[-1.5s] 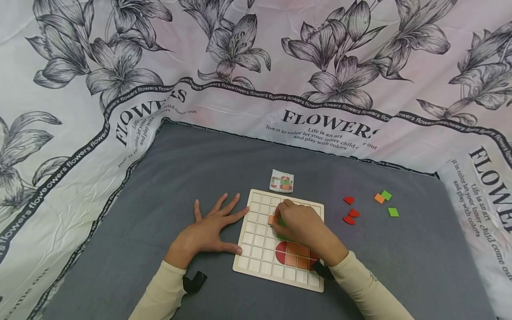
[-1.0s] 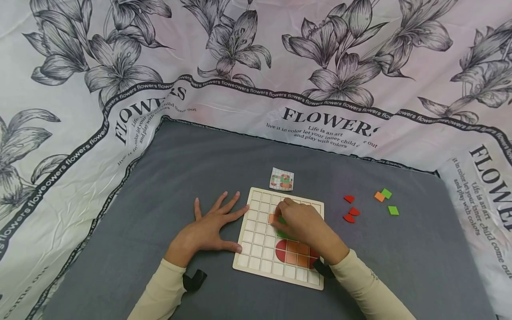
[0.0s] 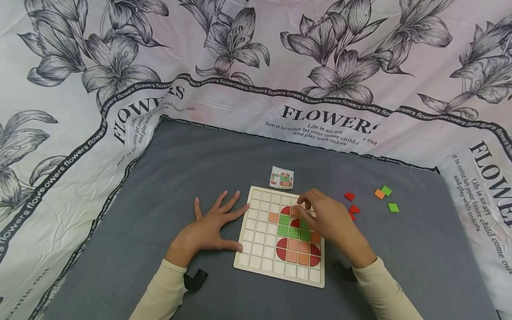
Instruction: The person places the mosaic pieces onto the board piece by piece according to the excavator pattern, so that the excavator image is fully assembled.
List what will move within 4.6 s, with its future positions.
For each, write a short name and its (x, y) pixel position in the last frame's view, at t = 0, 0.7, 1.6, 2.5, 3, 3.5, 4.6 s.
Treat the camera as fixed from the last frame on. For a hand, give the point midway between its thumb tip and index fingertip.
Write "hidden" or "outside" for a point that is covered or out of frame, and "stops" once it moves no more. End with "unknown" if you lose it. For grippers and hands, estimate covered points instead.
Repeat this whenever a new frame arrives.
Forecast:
green square tile: (394, 207) (394, 207) (394, 207) (392, 205) (388, 205) (366, 195) (294, 196)
right hand: (300, 208) (360, 196) (401, 207) (395, 208) (390, 208) (370, 198) (299, 200)

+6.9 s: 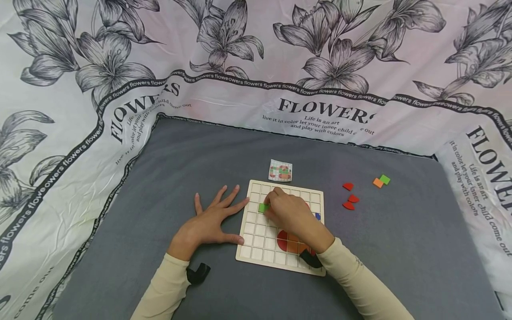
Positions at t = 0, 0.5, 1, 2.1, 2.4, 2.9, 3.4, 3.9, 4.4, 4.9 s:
red quarter-circle tile: (348, 186) (348, 186) (348, 186) (348, 186) (348, 186) (346, 185) (346, 186) (346, 185) (316, 185) (290, 188)
right hand: (271, 207) (273, 206) (281, 202) (343, 184) (352, 186) (351, 188) (351, 190) (350, 188) (322, 188) (296, 190)

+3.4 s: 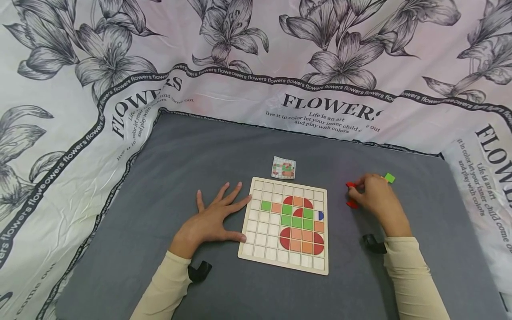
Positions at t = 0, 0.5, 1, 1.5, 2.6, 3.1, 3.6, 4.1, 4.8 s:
red quarter-circle tile: (350, 185) (350, 184) (321, 183) (294, 186) (259, 202) stops
right hand: (356, 188) (354, 186) (326, 186) (300, 189) (266, 202) (263, 202) (261, 203) (261, 203) (307, 181)

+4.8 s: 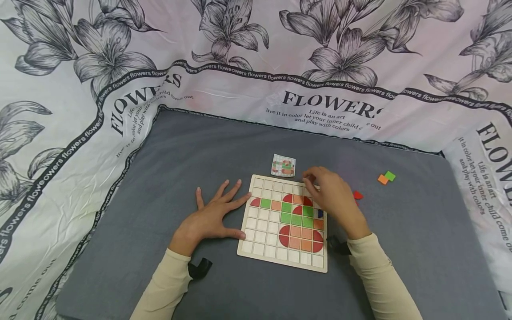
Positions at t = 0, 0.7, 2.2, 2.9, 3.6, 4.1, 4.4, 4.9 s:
green square tile: (390, 176) hidden (378, 168) (326, 166) (272, 193) (260, 204) (255, 209) (252, 213)
right hand: (307, 179) (375, 173) (378, 176) (332, 170) (279, 195) (268, 205) (265, 210) (262, 212)

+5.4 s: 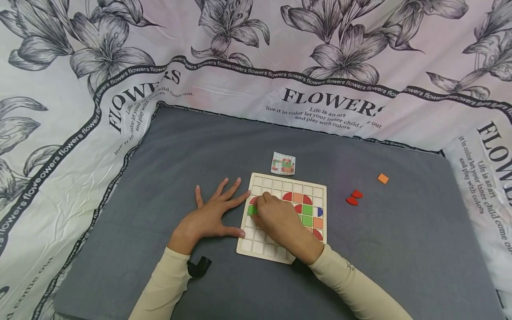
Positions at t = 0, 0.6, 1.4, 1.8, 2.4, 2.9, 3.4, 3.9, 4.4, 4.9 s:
orange square tile: (383, 179) (383, 179) (383, 179) (383, 179) hidden hidden (383, 177) (382, 177) (383, 176) (364, 172)
right hand: (262, 210) (260, 211) (270, 205) (309, 183) (369, 169) (388, 171) (387, 177) (386, 179) (387, 185) (367, 173)

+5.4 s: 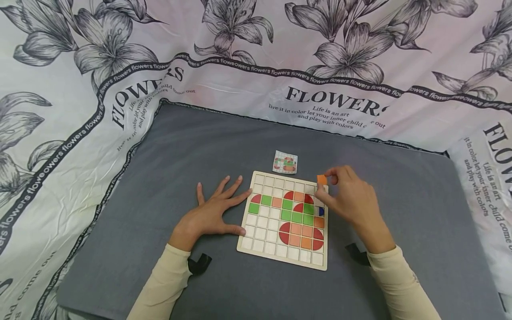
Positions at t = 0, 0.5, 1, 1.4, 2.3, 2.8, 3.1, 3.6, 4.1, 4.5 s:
orange square tile: (322, 180) (281, 198) (258, 216) (252, 219) stops
right hand: (327, 182) (291, 198) (264, 214) (261, 218) (258, 217) (257, 217) (263, 216) (287, 210) (323, 203) (352, 202)

